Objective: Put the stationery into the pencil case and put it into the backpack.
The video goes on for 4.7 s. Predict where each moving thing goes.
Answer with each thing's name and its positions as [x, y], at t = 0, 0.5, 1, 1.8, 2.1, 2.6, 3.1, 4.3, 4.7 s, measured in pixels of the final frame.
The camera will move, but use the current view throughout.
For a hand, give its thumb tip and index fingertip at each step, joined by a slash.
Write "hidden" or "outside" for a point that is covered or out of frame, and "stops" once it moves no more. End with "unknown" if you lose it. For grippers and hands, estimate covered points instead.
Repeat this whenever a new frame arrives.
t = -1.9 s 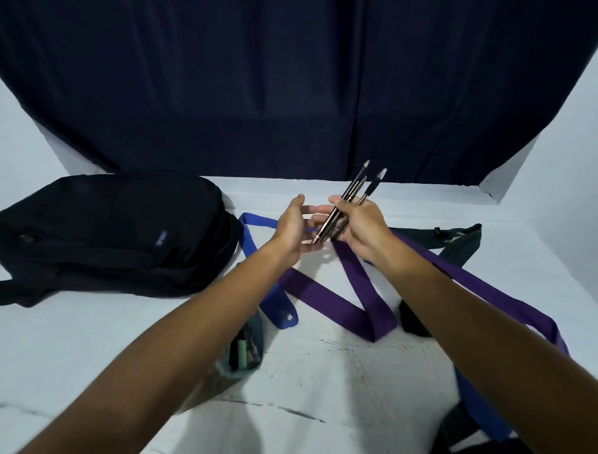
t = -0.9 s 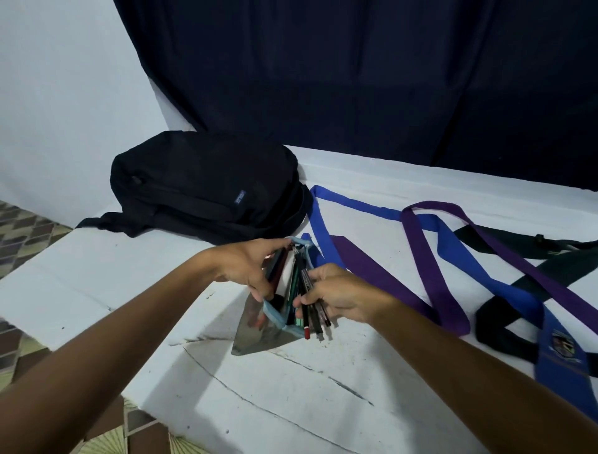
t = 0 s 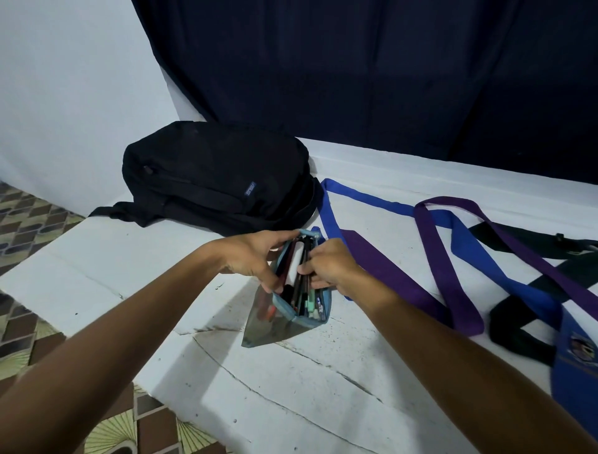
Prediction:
translucent pencil case with blue zipper: [287, 296] [288, 297] [289, 297] [286, 271] [274, 266] [271, 262] [275, 248] [286, 257] [283, 255]
left hand: [276, 297]/[308, 245] [286, 295]/[307, 243] [293, 285]/[300, 269] [252, 303]/[249, 300] [205, 254]/[207, 253] [220, 250]/[214, 242] [223, 232]/[225, 224] [315, 249]/[305, 239] [278, 261]/[271, 238]
right hand: [298, 272]/[301, 263] [303, 267]/[310, 270] [309, 269]/[323, 268] [331, 234]/[333, 242] [325, 238]/[329, 246] [323, 250]/[323, 245] [331, 243]/[330, 233] [333, 241]/[333, 235] [340, 238]/[341, 232]

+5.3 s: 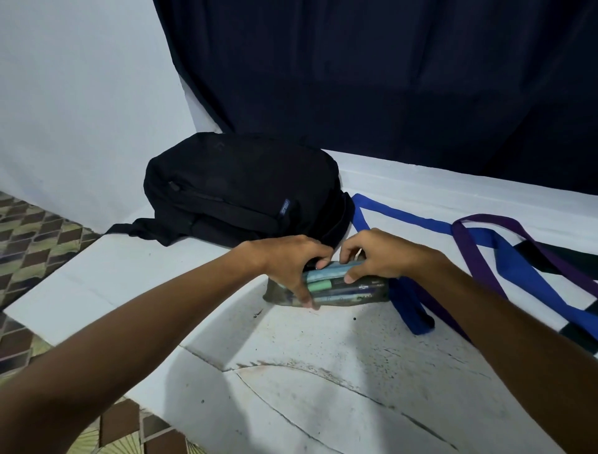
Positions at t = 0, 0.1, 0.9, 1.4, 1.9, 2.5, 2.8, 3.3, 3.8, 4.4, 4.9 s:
translucent pencil case with blue zipper: [327, 286] [327, 286] [324, 291] [324, 288] [388, 296] [406, 325] [408, 326] [407, 325] [390, 308] [321, 326] [211, 295]
left hand: [312, 305]/[317, 269] [308, 306]/[317, 271] [294, 301]/[295, 273] [302, 299]/[313, 260] [362, 298]/[370, 296] [372, 314]/[383, 282] [373, 311]/[385, 280] [373, 310]/[386, 279] [349, 298]/[364, 269] [302, 321]/[299, 303] [195, 284]/[197, 278]
right hand: [343, 279]/[341, 266] [345, 280]/[348, 270] [344, 278]/[350, 276] [345, 266]/[353, 258] [371, 273]/[386, 253] [422, 281]/[423, 294] [428, 281]/[433, 317] [416, 289]/[432, 316] [432, 280]/[457, 319] [358, 342]/[337, 301] [226, 309]/[229, 280]

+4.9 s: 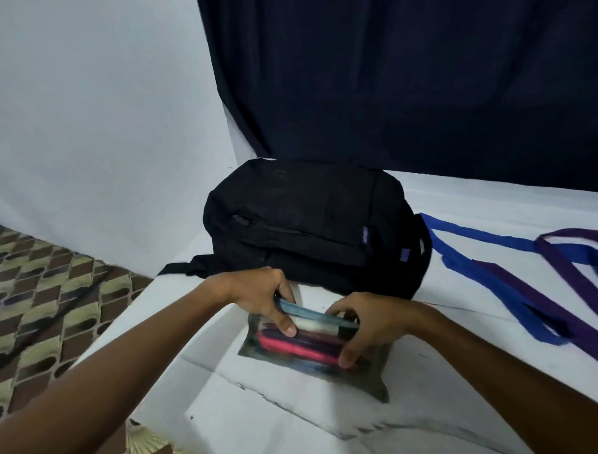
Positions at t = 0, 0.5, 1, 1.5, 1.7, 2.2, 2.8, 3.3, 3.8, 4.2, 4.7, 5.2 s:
translucent pencil case with blue zipper: [313, 344] [288, 289] [292, 248] [278, 212] [273, 212] [269, 209] [264, 183] [267, 178] [266, 184] [266, 187] [264, 205] [264, 205]
left hand: [295, 334]/[292, 326] [276, 223]/[283, 213] [281, 176]/[282, 179] [274, 151]/[273, 154] [277, 156]/[277, 159] [270, 175]/[275, 162] [244, 138]/[250, 133] [238, 139]/[245, 132] [246, 144]/[253, 137] [250, 149]/[257, 141] [235, 178]/[227, 183] [243, 210]/[239, 213]
right hand: [338, 363]/[323, 324] [301, 290]/[299, 280] [290, 247]/[292, 258] [271, 196]/[290, 178] [267, 200]/[285, 175] [253, 206]/[282, 174] [258, 176]/[268, 166] [267, 170]/[272, 176] [254, 182]/[262, 172] [251, 181]/[260, 169] [256, 177]/[254, 166] [243, 186]/[243, 179]

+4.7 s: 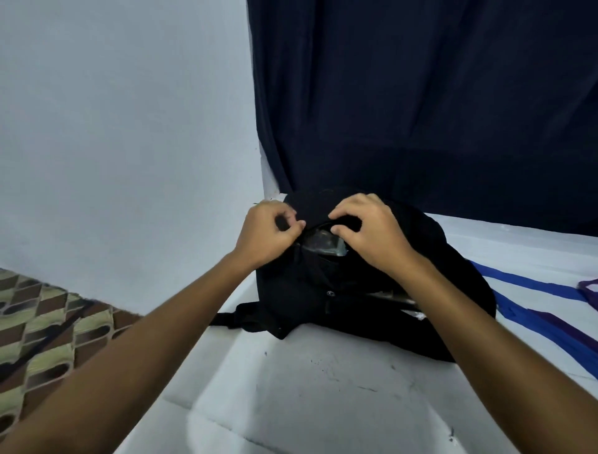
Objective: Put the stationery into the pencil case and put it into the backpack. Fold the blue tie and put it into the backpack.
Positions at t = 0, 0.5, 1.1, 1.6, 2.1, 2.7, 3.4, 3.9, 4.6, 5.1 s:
black backpack: [369, 273] [370, 273] [369, 274] [369, 275] [364, 272] [337, 264] stops
blue tie: [533, 284] [533, 284] [533, 284] [533, 284] [533, 284] [533, 284] outside outside outside outside
left hand: [301, 225]/[295, 230] [302, 257]/[298, 260] [265, 250]/[264, 256] [307, 240]/[303, 223] [343, 234]/[342, 212] [574, 328]/[572, 311] outside outside outside outside
right hand: [331, 226]/[328, 215] [308, 233]/[307, 225] [310, 232]/[311, 235] [344, 252]/[342, 241] [360, 253]/[361, 225] outside outside outside outside outside

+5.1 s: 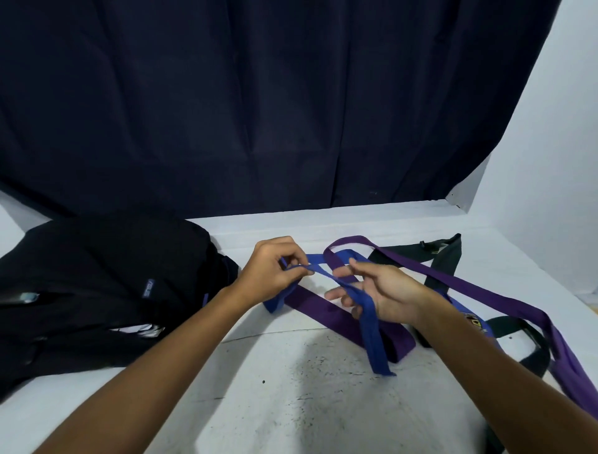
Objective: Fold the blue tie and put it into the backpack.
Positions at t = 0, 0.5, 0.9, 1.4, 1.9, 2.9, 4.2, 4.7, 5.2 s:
blue tie: [332, 278] [317, 277] [301, 257] [345, 254] [331, 236] [344, 258] [349, 242] [352, 238] [338, 284]
left hand: [312, 271]/[307, 268] [312, 253]/[322, 252] [264, 230]/[272, 237] [333, 241]/[348, 246] [316, 226]/[329, 224] [348, 267]/[326, 224] [347, 255]/[349, 251] [314, 247]/[343, 269] [319, 223]/[328, 223]
right hand: [343, 266]/[335, 277] [326, 275]/[326, 264] [338, 269]/[334, 276] [355, 216]/[341, 208] [340, 254]/[329, 257] [361, 222]/[357, 233] [352, 207]/[350, 209] [350, 216]/[345, 216] [337, 298]/[331, 297]

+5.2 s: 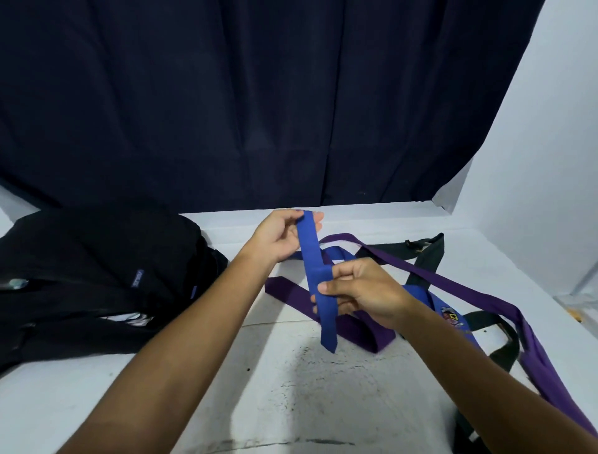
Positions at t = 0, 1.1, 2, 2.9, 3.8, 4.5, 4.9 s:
blue tie: [318, 271] [323, 257] [339, 229] [335, 228] [349, 231] [344, 237] [333, 263]
left hand: [305, 218]/[314, 217] [329, 271]/[328, 215] [327, 209]/[342, 222] [344, 232]/[344, 233] [310, 239]/[353, 292] [304, 187]/[325, 209] [311, 190]/[323, 208]
right hand: [319, 288]/[314, 287] [314, 243]/[321, 238] [332, 202]/[336, 203] [334, 203]/[339, 209] [365, 145]/[370, 147] [341, 212]/[340, 215] [328, 258]/[328, 258]

